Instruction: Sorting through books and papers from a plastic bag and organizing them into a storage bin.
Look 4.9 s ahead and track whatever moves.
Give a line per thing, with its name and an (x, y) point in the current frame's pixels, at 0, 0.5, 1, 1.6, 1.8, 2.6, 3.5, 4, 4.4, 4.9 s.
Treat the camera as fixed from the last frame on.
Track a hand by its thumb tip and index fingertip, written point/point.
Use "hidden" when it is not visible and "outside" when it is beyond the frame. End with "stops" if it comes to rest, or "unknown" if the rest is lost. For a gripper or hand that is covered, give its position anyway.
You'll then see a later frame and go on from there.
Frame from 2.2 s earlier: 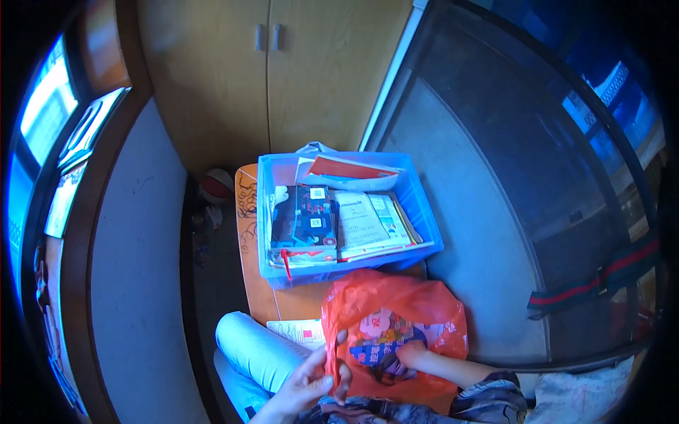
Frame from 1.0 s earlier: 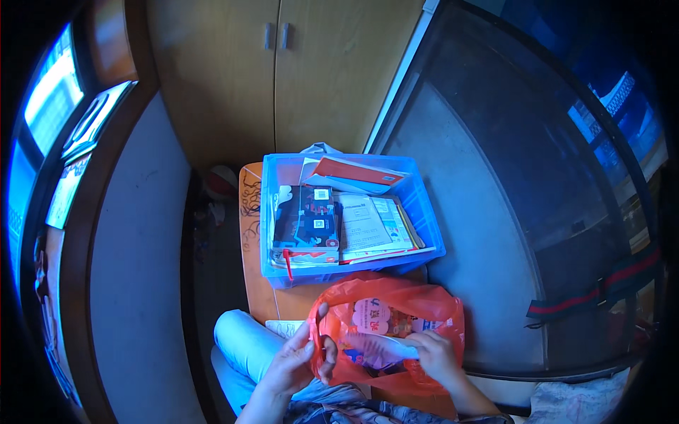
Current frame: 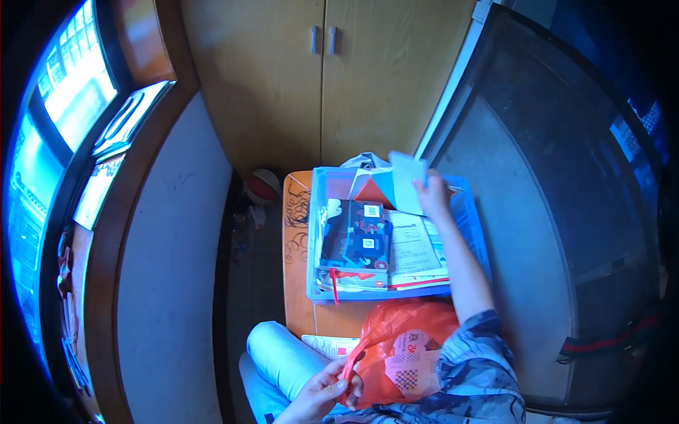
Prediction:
red plastic bag: (401, 350) (409, 371) (419, 387) (421, 382) (406, 370) stops
light blue booklet: (407, 184) (506, 327) (492, 355) (522, 352) (480, 363) (143, 242) (97, 192) stops
long white card: hidden hidden (433, 352) (414, 347) (393, 369) stops
orange math workbook: (372, 191) (372, 191) (372, 191) (372, 191) (372, 191) (395, 192) (407, 185) (347, 289) (350, 288) (347, 301)
left hand: (343, 382)/(356, 357) (349, 375)/(356, 346) (351, 382)/(363, 355) (345, 374)/(356, 355) (359, 370)/(341, 340) (151, 292)/(150, 280) (181, 261)/(188, 248) (302, 325)/(298, 310) (305, 333)/(296, 303) (315, 341)/(310, 319)
right hand: (415, 182)/(417, 176) (509, 266)/(483, 264) (436, 341)/(456, 328) (456, 365)/(464, 357) (464, 347)/(478, 334) (408, 196)/(413, 177) (437, 198)/(443, 196) (389, 301)/(400, 286) (389, 298)/(405, 286) (395, 314)/(390, 298)

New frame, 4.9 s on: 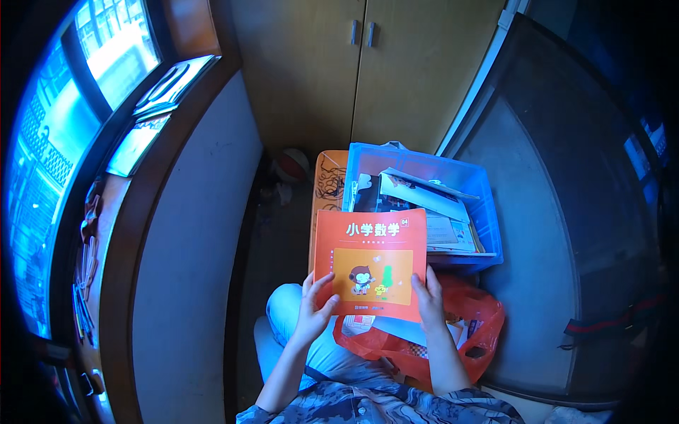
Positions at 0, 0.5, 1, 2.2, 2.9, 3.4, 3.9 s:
orange math workbook: (370, 265) (348, 269) (362, 270) stops
left hand: (338, 298)/(336, 276) (341, 286)/(344, 277) (306, 278)/(322, 273) (306, 278)/(321, 273) (307, 283)/(322, 282) stops
right hand: (415, 276)/(411, 263) (388, 304)/(381, 273) (429, 275)/(426, 256) (434, 270)/(423, 265) stops

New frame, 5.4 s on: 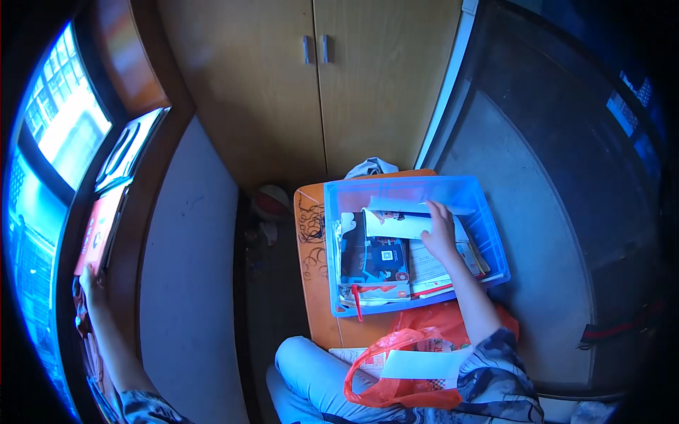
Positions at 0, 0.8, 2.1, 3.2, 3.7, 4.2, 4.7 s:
white book with blue title stripe: (405, 223) (399, 200) (385, 325) (389, 271) hidden hidden hidden
folded newspaper: (414, 207) (423, 194) (507, 249) (352, 337) (356, 339) (347, 332) (349, 335)
small illustrated exercise book: hidden hidden (429, 221) (416, 218) (438, 219) (358, 332) (353, 333)
left hand: (89, 261)/(91, 260) (295, 383)/(295, 372) (350, 367)/(356, 358) (328, 381)/(330, 376) (343, 383)/(347, 383) (335, 370)/(344, 364) (337, 370)/(332, 359)
right hand: (425, 229)/(428, 204) (426, 202)/(423, 200) (521, 286)/(515, 282) (424, 224)/(423, 217) (476, 226)/(471, 219) (385, 357)/(384, 342) (410, 341)/(423, 325)

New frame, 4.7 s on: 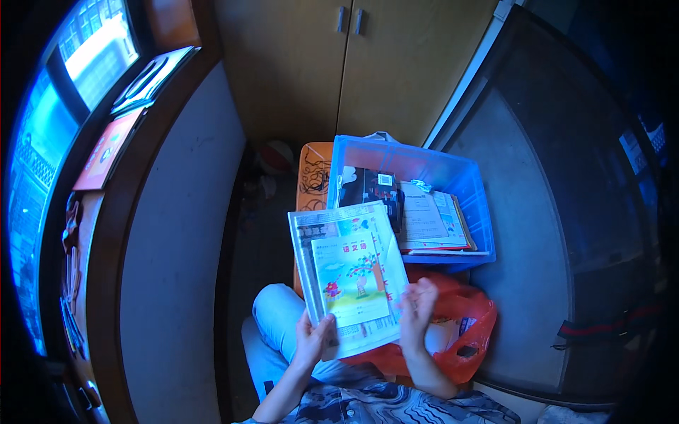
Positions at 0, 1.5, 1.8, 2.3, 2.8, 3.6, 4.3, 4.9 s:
folded newspaper: (348, 278) (110, 155) stops
small illustrated exercise book: (351, 278) (108, 151) stops
crumpled printed paper: (418, 206) (406, 198) (396, 205) (404, 237) (404, 283) (416, 275) (376, 249) (423, 285)
left hand: (330, 316)/(326, 305) (149, 126)/(172, 123) (366, 199)/(360, 183) (389, 241)/(388, 224) (392, 259)/(387, 245) (329, 244)/(326, 248) (312, 228)/(310, 233) (418, 280)/(407, 281)
right hand: (406, 293)/(420, 279) (452, 217)/(436, 212) (449, 223)/(431, 220) (389, 251)/(404, 233) (395, 277)/(392, 248) (470, 237)/(474, 230) (574, 263)/(572, 260) (427, 267)/(427, 259)

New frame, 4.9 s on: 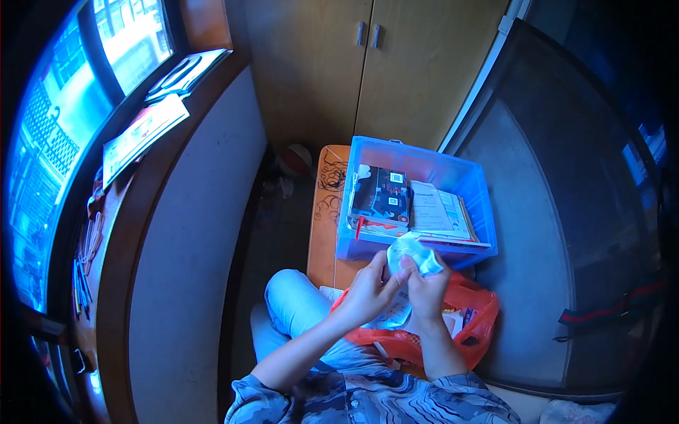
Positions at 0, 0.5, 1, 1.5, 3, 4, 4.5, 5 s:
red plastic bag: (440, 323) (440, 323) (440, 323) (442, 296) (421, 316) (421, 316) (421, 316) (429, 312)
crumpled printed paper: (405, 270) (416, 281) (394, 301) (423, 307) stops
dark notebook with red ribbon: (381, 197) (381, 197) (381, 197) (381, 197) (381, 197) (425, 171) (442, 161) (443, 167)
stack of books and papers: (433, 214) (433, 214) (433, 214) (433, 214) (398, 221) (414, 169) (417, 176) (360, 164)
brown cardboard mailer: hidden hidden hidden hidden hidden (415, 213) (425, 179) (421, 161)
left hand: (400, 265)/(392, 266) (417, 314)/(419, 307) (420, 316)/(424, 312) (425, 308)/(436, 288) (379, 242)/(383, 220) (392, 154)/(392, 146) (396, 182)/(404, 155) (355, 333)/(351, 329)
right hand: (410, 254)/(411, 248) (468, 262)/(459, 272) (430, 332)/(446, 311) (497, 276)/(504, 261) (455, 225)/(464, 234) (448, 250)/(436, 221) (452, 195)/(447, 185) (468, 187)/(464, 180)

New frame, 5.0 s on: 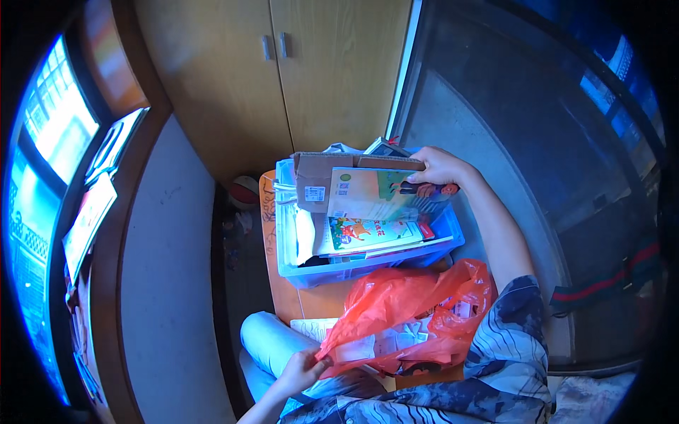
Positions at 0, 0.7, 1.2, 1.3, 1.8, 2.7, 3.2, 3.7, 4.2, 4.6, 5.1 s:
red plastic bag: (408, 318) (414, 327) (403, 329) (397, 329) (399, 330) (422, 333) (399, 326) stops
stack of books and papers: (292, 189) (352, 212) (352, 212) (352, 212) (352, 212) (352, 212) (352, 212) (352, 212) (352, 212) (352, 212) hidden
brown cardboard mailer: (345, 173) (374, 120) (385, 314) (396, 332) (413, 343) stops
teal poetry book: (371, 232) (371, 232) (371, 232) (371, 232) (371, 232) (371, 232) (385, 235) (357, 220) (354, 223) (380, 187) (352, 208)
picture book with pink cartoon figure: (390, 193) hidden hidden hidden hidden (370, 261) (359, 235) (316, 223) (325, 234) (338, 215) hidden
left hand: (331, 363)/(328, 358) (315, 319)/(338, 300) (293, 292)/(325, 283) (280, 290)/(312, 282) (286, 289)/(326, 278) (337, 407)/(364, 392) (303, 353)/(307, 341) (327, 285)/(329, 274) (337, 252)/(324, 223) (334, 224)/(298, 198) (305, 238)/(305, 227)
right hand: (410, 182)/(404, 174) (467, 177)/(460, 169) (454, 332)/(454, 320) (461, 344)/(460, 334) (474, 348)/(470, 339) (519, 322)/(523, 300) (436, 218)/(419, 213) (377, 233)/(376, 226) (378, 241)/(381, 227) (404, 191)/(404, 201) (416, 198)/(406, 198)

